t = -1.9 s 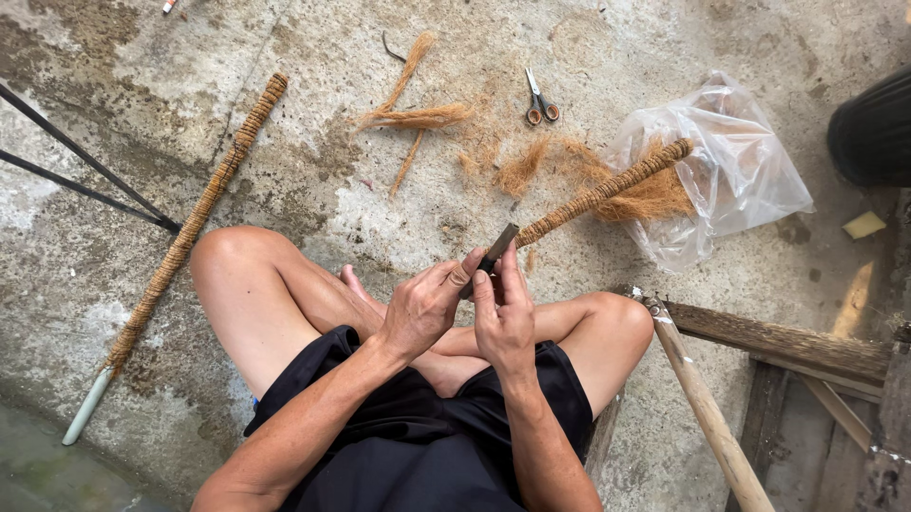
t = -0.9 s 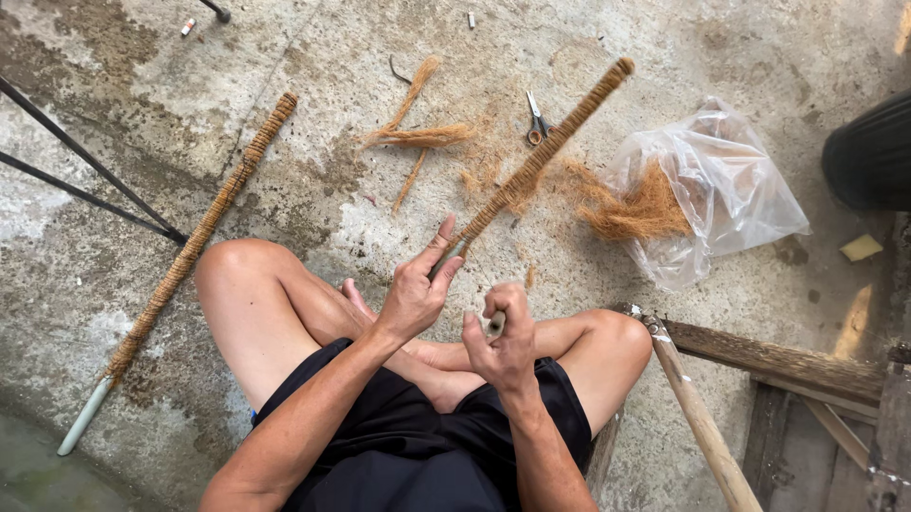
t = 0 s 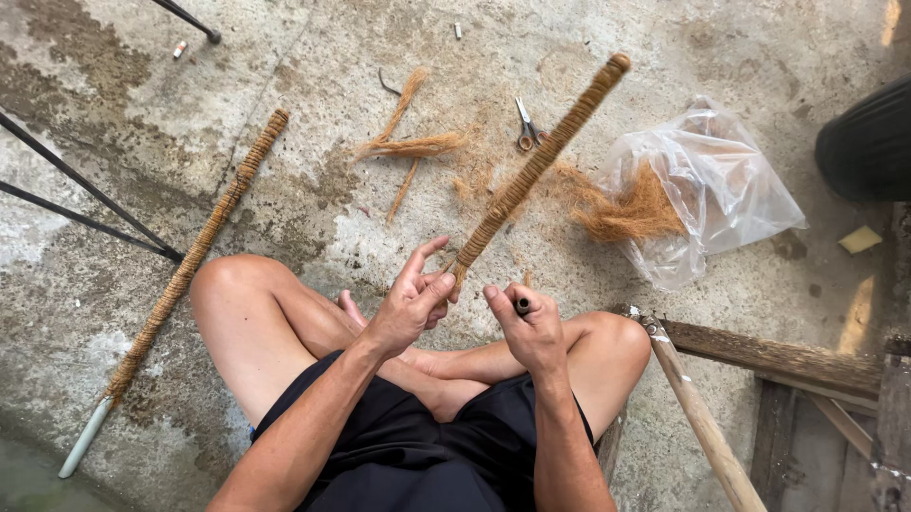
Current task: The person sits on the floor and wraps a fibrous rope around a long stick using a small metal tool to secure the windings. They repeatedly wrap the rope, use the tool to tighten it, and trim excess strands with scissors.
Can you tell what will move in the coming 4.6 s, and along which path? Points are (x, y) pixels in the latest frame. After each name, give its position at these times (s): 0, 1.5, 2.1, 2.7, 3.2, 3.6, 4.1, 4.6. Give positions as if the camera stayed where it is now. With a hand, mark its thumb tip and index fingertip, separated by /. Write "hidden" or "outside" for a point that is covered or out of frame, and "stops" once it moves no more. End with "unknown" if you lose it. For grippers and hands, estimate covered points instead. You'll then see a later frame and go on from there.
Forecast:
short fiber-wrapped stick: (518, 188) (434, 161) (403, 154) (422, 156) (434, 157) (437, 145) (433, 149) (439, 153)
small dark tube with thread: (522, 306) (490, 253) (497, 232) (495, 242) stops
scissors with black and orange handles: (527, 127) (527, 127) (527, 127) (524, 124) (578, 101) (569, 211) (459, 257) (459, 254)
left hand: (447, 279)/(446, 241) (425, 227)/(432, 230) (411, 217)/(413, 213) (427, 214)/(432, 221) (432, 220)/(433, 218) (436, 211)/(439, 206) stops
right hand: (489, 290)/(506, 318) (484, 244)/(476, 237) (501, 242)/(521, 230) (526, 136)/(532, 133) (581, 111)/(579, 116) (585, 224)/(586, 216) (473, 274)/(452, 257) (478, 260)/(440, 269)

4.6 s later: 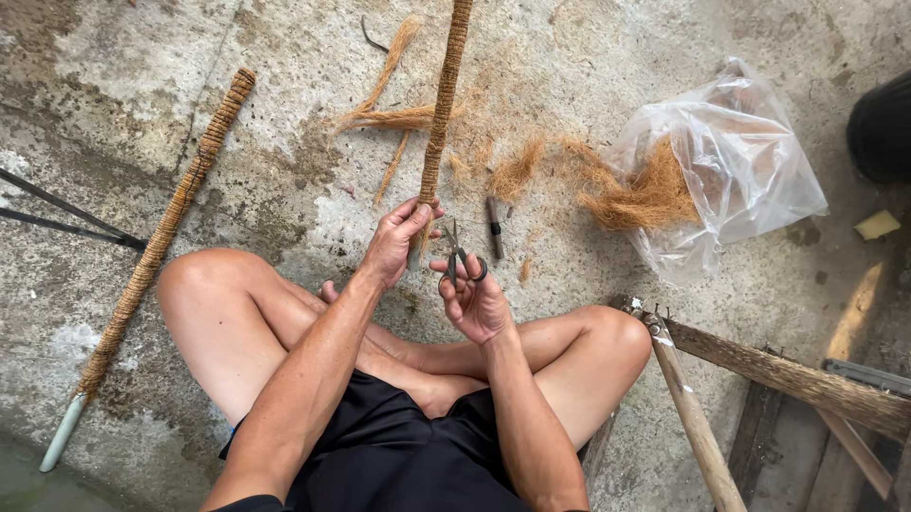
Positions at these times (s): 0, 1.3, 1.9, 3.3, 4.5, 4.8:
short fiber-wrapped stick: (437, 135) (473, 142) (521, 205) (380, 264) (420, 356) (420, 356)
long fiber-wrapped stick: (147, 267) (147, 267) (147, 267) (168, 249) (204, 221) (308, 270)
small dark tube with thread: (494, 228) (494, 228) (494, 228) (494, 228) (516, 224) (556, 240)
scissors with black and orange handles: (457, 255) (477, 238) (531, 251) (419, 270) (465, 299) (465, 299)
left hand: (426, 205)/(440, 197) (451, 221)/(462, 215) (448, 256)/(437, 236) (238, 147)/(218, 125) (243, 222)/(244, 183) (349, 281)/(361, 230)
right hand: (478, 257)/(437, 265) (498, 237)/(459, 241) (498, 254)/(521, 227) (421, 276)/(423, 245) (510, 229)/(520, 214) (541, 244)/(555, 228)

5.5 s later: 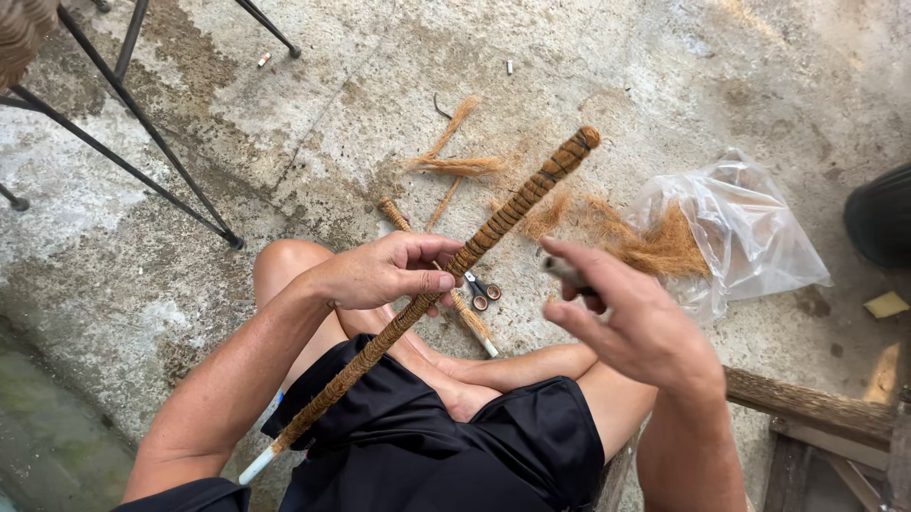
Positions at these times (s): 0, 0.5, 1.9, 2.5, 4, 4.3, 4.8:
long fiber-wrapped stick: (420, 304) (413, 295) (420, 315) (426, 327) (428, 337) (427, 343) (411, 356)
small dark tube with thread: (572, 277) (503, 297) (585, 269) (632, 270) (648, 273) (653, 265) (626, 291)
left hand: (446, 279)/(464, 246) (450, 270)/(470, 247) (466, 310)/(490, 291) (479, 311)/(494, 298) (475, 329)/(494, 318) (474, 337)/(492, 325) (555, 290)/(564, 309)
right hand: (554, 311)/(553, 242) (513, 314)/(505, 284) (550, 272)/(555, 261) (581, 252)/(599, 242) (592, 252)/(616, 246) (598, 257)/(614, 252) (575, 287)/(593, 277)

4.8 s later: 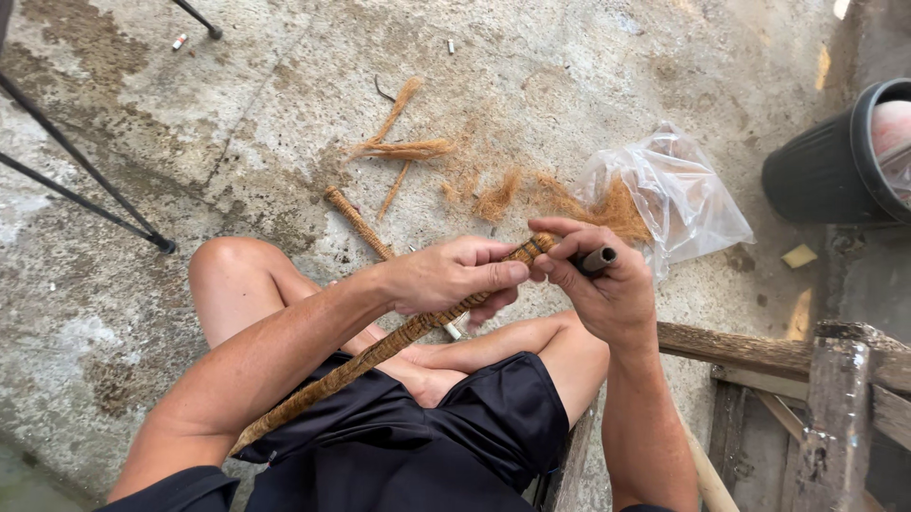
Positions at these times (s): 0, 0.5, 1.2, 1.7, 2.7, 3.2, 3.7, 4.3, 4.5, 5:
long fiber-wrapped stick: (384, 347) (326, 354) (246, 325) (267, 316) (236, 329) (234, 325) (248, 315) (241, 336) (245, 341) (241, 350)
small dark tube with thread: (592, 262) (584, 259) (555, 264) (517, 266) (486, 327) (485, 359) (558, 281) (516, 303) (507, 315) (498, 338)
left hand: (522, 267)/(531, 284) (504, 287)/(487, 292) (481, 311)/(461, 295) (483, 340)/(463, 321) (455, 266)/(467, 219) (455, 285)/(473, 251) (468, 359)/(495, 326) (456, 310)/(471, 272) (455, 305)/(483, 260) (448, 301)/(470, 259)
right hand: (541, 263)/(558, 251) (556, 272)/(551, 250) (541, 277)/(529, 238) (516, 286)/(505, 258) (467, 320)/(476, 313) (491, 344)/(498, 337) (508, 304)/(545, 295) (492, 289)/(481, 289) (483, 295)/(467, 288) (469, 302)/(472, 289)

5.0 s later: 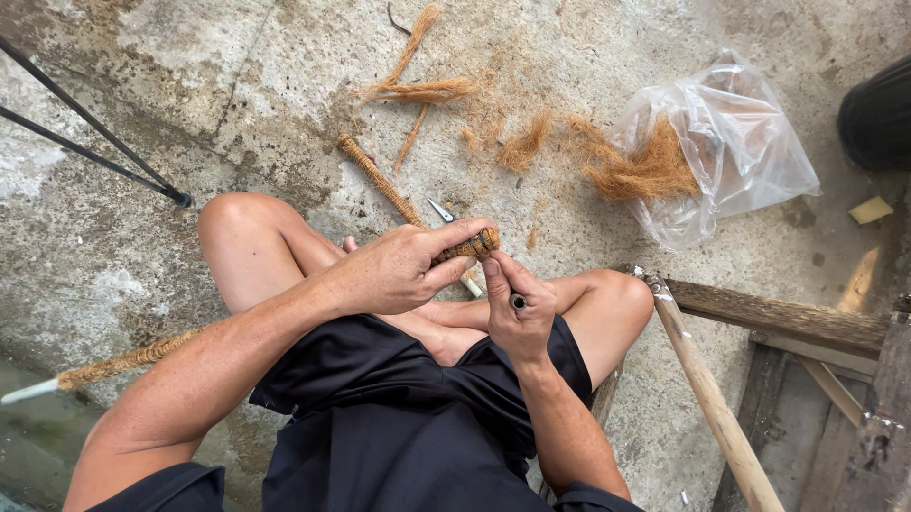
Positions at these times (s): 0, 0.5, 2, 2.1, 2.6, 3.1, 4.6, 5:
long fiber-wrapped stick: (249, 316) (239, 324) (258, 295) (262, 297) (270, 325) (258, 333) (249, 295) (237, 317)
small dark tube with thread: (518, 303) (509, 313) (557, 248) (548, 254) (530, 283) (514, 319) (582, 252) (534, 292)
left hand: (464, 265)/(489, 219) (466, 268)/(489, 221) (475, 314)/(506, 271) (471, 306)/(495, 268) (466, 278)/(478, 242) (470, 274)/(477, 237) (478, 329)/(504, 289) (472, 284)/(481, 246)
right hand: (487, 264)/(491, 251) (486, 272)/(487, 259) (517, 269)/(545, 272) (517, 266)/(536, 278) (501, 277)/(511, 305) (483, 297)/(496, 330) (525, 266)/(571, 270) (508, 285)/(517, 310)

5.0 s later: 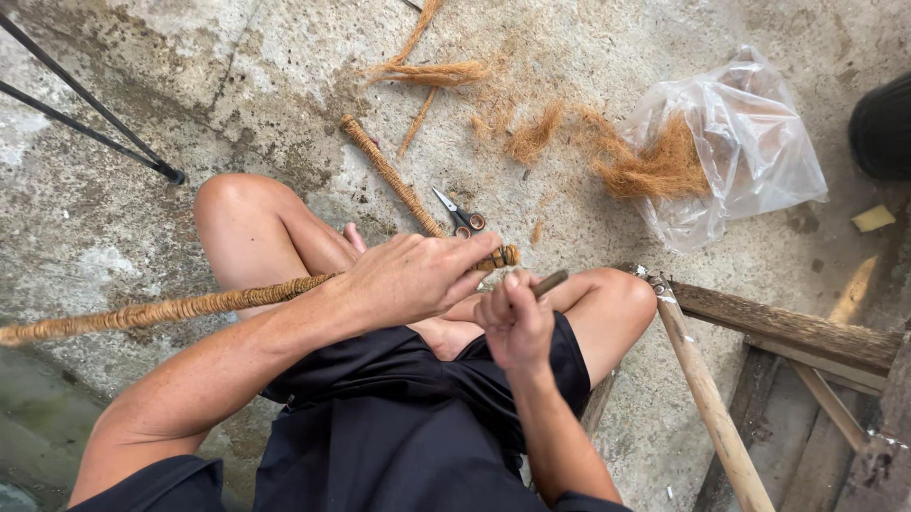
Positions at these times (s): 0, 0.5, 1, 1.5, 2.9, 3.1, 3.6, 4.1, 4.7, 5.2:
long fiber-wrapped stick: (235, 300) (222, 314) (230, 289) (248, 281) (223, 301) (223, 297) (232, 288) (246, 298) (235, 310) (237, 314)
small dark tube with thread: (539, 289) (460, 348) (501, 357) (573, 293) (500, 377) (515, 380) (540, 326) (562, 256) (530, 312) (514, 345)
left hand: (479, 278)/(491, 240) (467, 227)/(467, 191) (468, 274)/(468, 253) (482, 332)/(489, 302) (460, 248)/(442, 230) (462, 255)/(443, 240) (473, 302)/(456, 288) (477, 344)/(479, 309) (468, 274)/(458, 258) (465, 265)/(454, 251)
right hand: (514, 280)/(520, 306) (446, 337)/(462, 338) (505, 317)/(524, 324) (518, 268)/(567, 280) (476, 337)/(502, 358) (499, 324)/(521, 355) (503, 284)/(542, 302) (508, 271)/(553, 277) (505, 303)/(511, 331) (481, 318)/(500, 351)

